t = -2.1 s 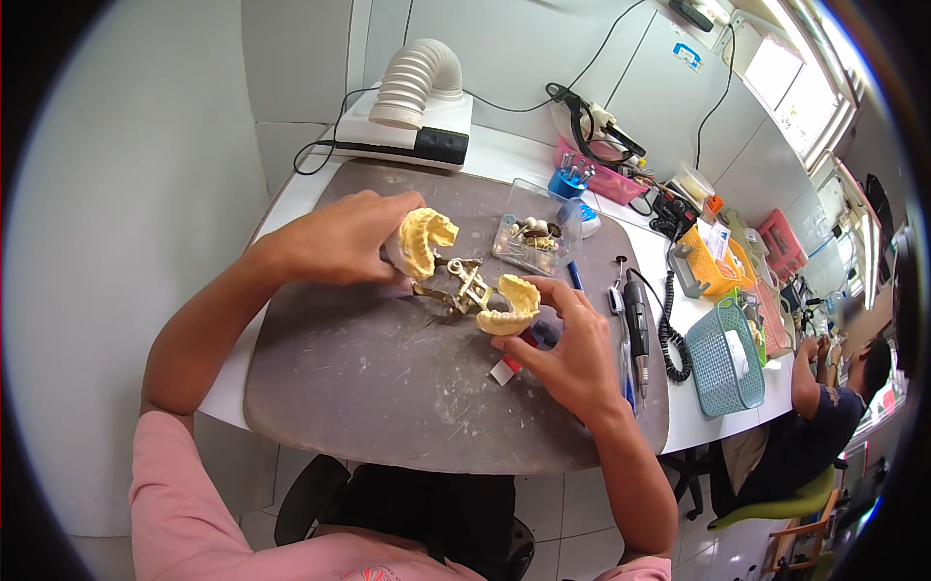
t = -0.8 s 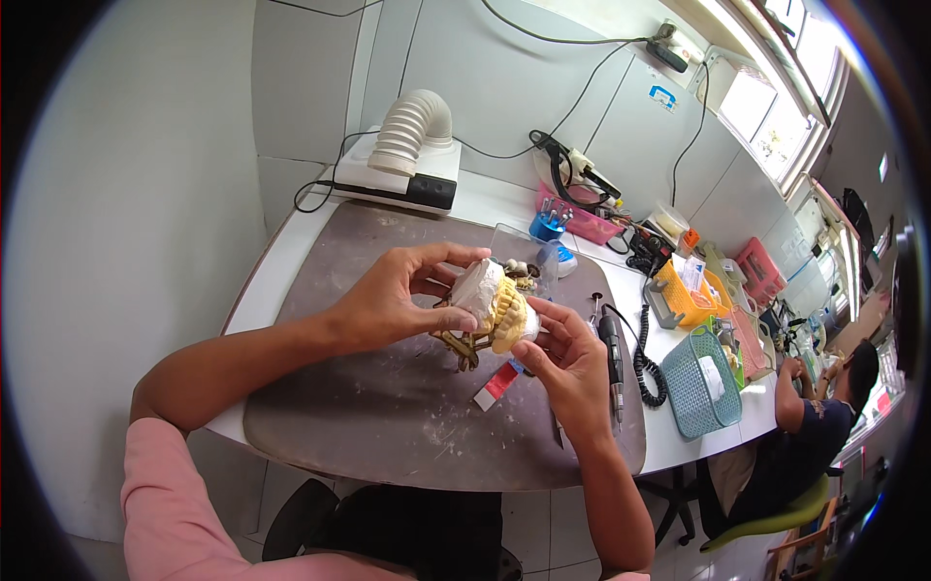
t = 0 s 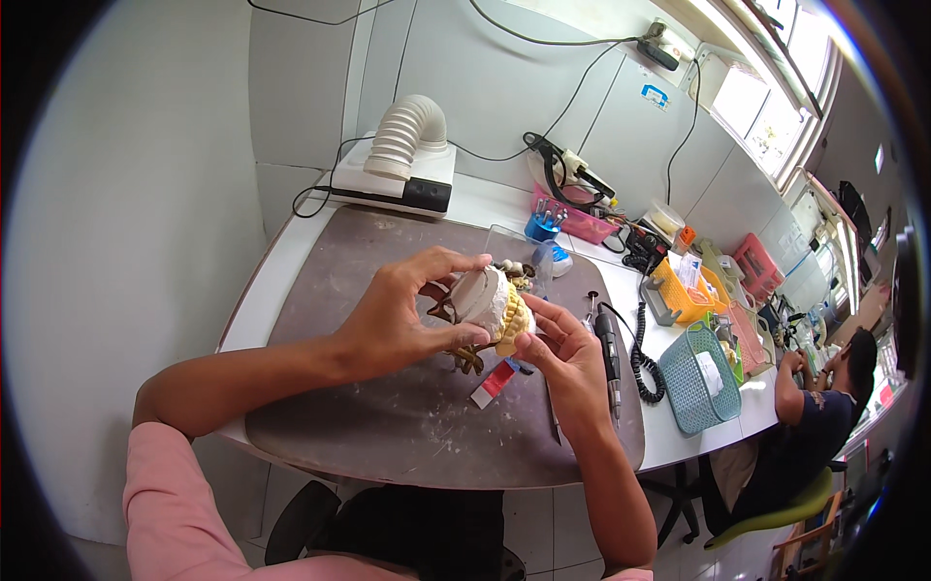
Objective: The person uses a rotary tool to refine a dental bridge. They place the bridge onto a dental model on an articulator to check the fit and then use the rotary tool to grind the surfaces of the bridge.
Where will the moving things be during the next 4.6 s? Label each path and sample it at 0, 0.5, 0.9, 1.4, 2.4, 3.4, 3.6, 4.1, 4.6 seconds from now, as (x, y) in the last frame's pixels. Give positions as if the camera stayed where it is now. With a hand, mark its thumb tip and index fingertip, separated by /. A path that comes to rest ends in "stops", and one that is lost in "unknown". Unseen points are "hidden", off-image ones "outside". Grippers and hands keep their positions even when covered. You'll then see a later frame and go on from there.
brass articulator with yellow dental models: (480, 311) (480, 313) (466, 314) (456, 319) (450, 310) stops
red and blue articulating paper strip: (495, 382) (495, 382) (495, 382) (495, 382) (501, 353) (459, 331) (461, 323) stops
left hand: (484, 345)/(489, 259) (486, 342)/(489, 261) (470, 326)/(489, 269) (458, 324)/(475, 277) (463, 319)/(466, 281) (461, 295)/(459, 270) (460, 296)/(459, 269) (463, 303)/(461, 271) (463, 309)/(464, 277)
right hand: (516, 335)/(521, 300) (520, 332)/(522, 302) (486, 359)/(492, 308) (508, 360)/(500, 329) (525, 356)/(528, 353) (506, 348)/(510, 343) (500, 339)/(503, 334) (496, 335)/(496, 330) (494, 337)/(494, 331)

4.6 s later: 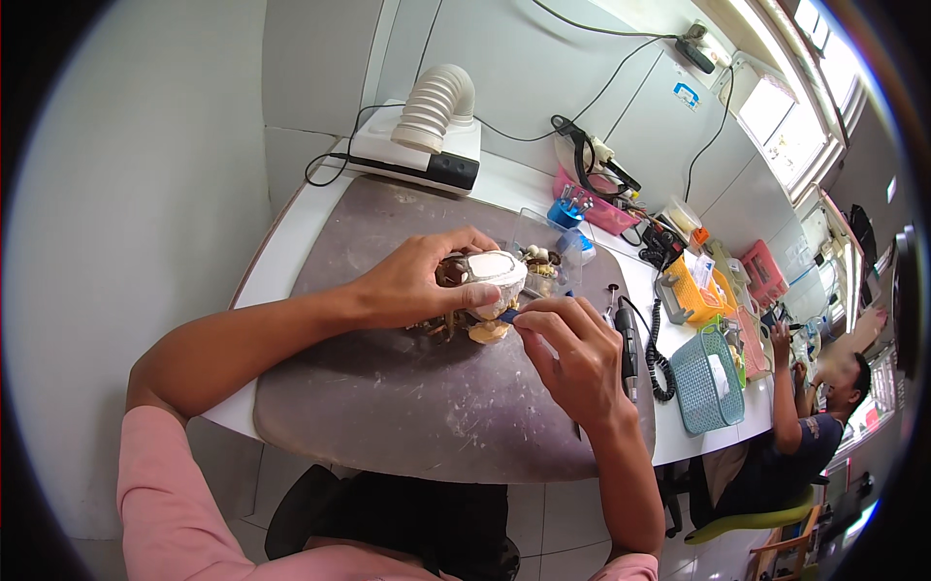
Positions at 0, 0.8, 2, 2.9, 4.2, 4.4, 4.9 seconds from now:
brass articulator with yellow dental models: (479, 296) (479, 295) (499, 329) (500, 335) (495, 332) (492, 335) (487, 312)
red and blue articulating paper strip: (508, 315) (519, 313) (533, 302) (545, 291) (540, 315) (538, 316) (513, 326)
left hand: (496, 297)/(493, 261) (498, 297)/(496, 255) (503, 309)/(510, 265) (507, 290)/(506, 280) (515, 306)/(516, 282) (515, 301)/(514, 283) (507, 288)/(504, 259)
right hand: (523, 328)/(527, 323) (477, 351)/(507, 301) (523, 358)/(523, 307) (549, 344)/(518, 321) (516, 372)/(520, 325) (513, 373)/(519, 325) (506, 364)/(521, 302)

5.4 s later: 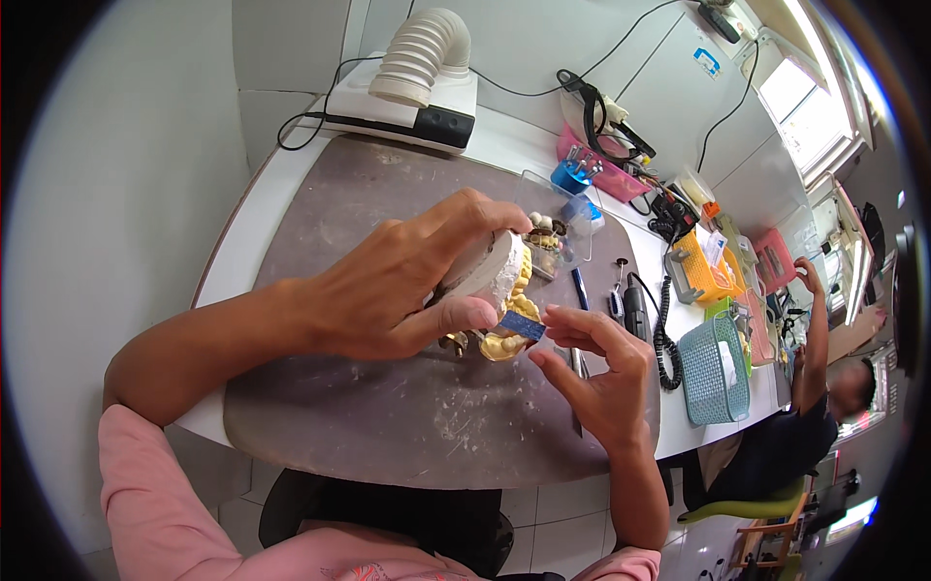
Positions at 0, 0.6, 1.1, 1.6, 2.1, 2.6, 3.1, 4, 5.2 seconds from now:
brass articulator with yellow dental models: (489, 298) (491, 306) (490, 307) (474, 309) (495, 323) (586, 334) (586, 333) (494, 310) (435, 314)
red and blue articulating paper strip: (522, 325) (612, 283) (595, 288) stops
left hand: (499, 318)/(514, 223) (493, 337)/(516, 228) (500, 319)/(522, 230) (519, 260)/(515, 258) (548, 254)/(532, 301) (681, 232)/(590, 292) (651, 191)/(553, 317) (590, 258)/(529, 265) (373, 326)/(409, 273)
right hand: (531, 357)/(549, 312) (643, 318)/(665, 288) (508, 369)/(552, 309) (490, 353)/(504, 299) (533, 345)/(504, 323) (599, 365)/(526, 316) (595, 355)/(516, 343) (519, 344)/(515, 310) outside

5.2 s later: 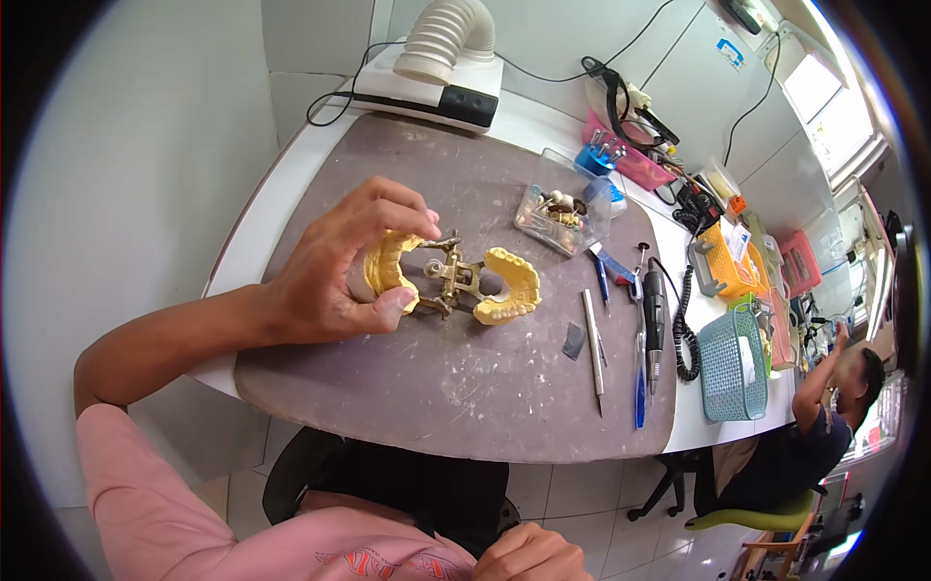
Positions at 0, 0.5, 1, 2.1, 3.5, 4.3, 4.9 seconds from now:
brass articulator with yellow dental models: (451, 277) (447, 273) (441, 260) stops
black and silver rotary tool: (655, 317) (655, 317) (653, 319) (731, 352) (635, 429) (583, 467) (578, 464)
small ivory dental bridge: (503, 311) (503, 311) (503, 311) hidden (539, 365) (545, 385) (544, 386)
left hand: (390, 287)/(426, 234) (391, 286)/(433, 227) (499, 351)/(532, 291) (502, 290)/(487, 287) (539, 382)/(548, 359) (540, 402)/(538, 373) (541, 403)/(533, 378)
right hand: outside (620, 568)/(646, 528) (656, 328)/(672, 359) (721, 339)/(704, 362) (612, 408)/(616, 365) (539, 421)/(585, 424) (530, 423)/(576, 426)

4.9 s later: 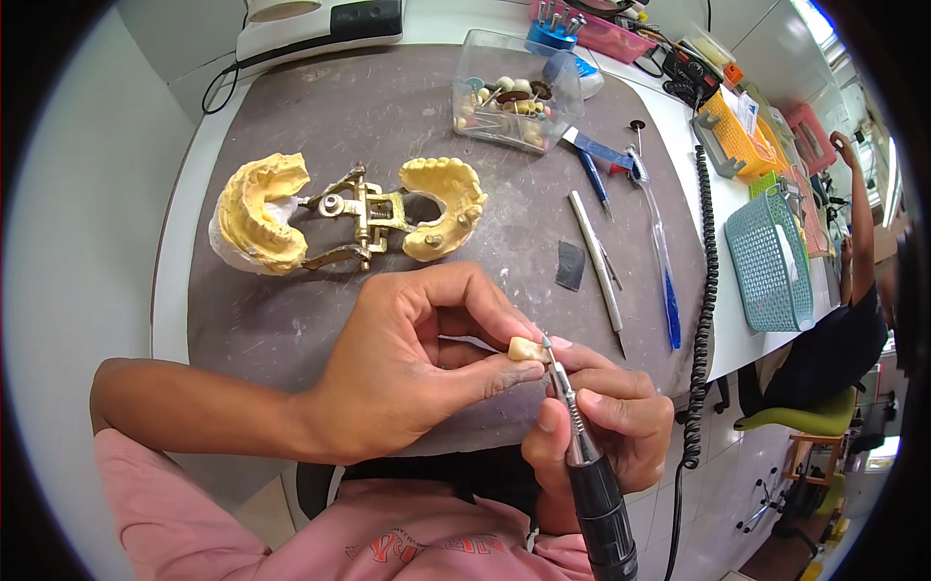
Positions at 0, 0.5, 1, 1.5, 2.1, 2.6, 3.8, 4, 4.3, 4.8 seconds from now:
black and silver rotary tool: (588, 465) (587, 462) (591, 464) (589, 463) (590, 462) (592, 463) (596, 468) (610, 468) (601, 468) (587, 464)
left hand: (530, 373)/(510, 343) (525, 375)/(507, 342) (526, 376)/(508, 343) (525, 377)/(506, 345) (525, 377)/(509, 341) (525, 377)/(508, 341) (518, 378)/(508, 335) (522, 371)/(523, 319) (524, 370)/(529, 320) (522, 374)/(512, 329)
right hand: (519, 404)/(585, 397) (514, 404)/(582, 393) (520, 405)/(589, 394) (518, 406)/(587, 396) (515, 404)/(583, 397) (523, 402)/(586, 397) (533, 407)/(593, 409) (542, 416)/(607, 406) (528, 406)/(597, 403) (521, 399)/(585, 403)

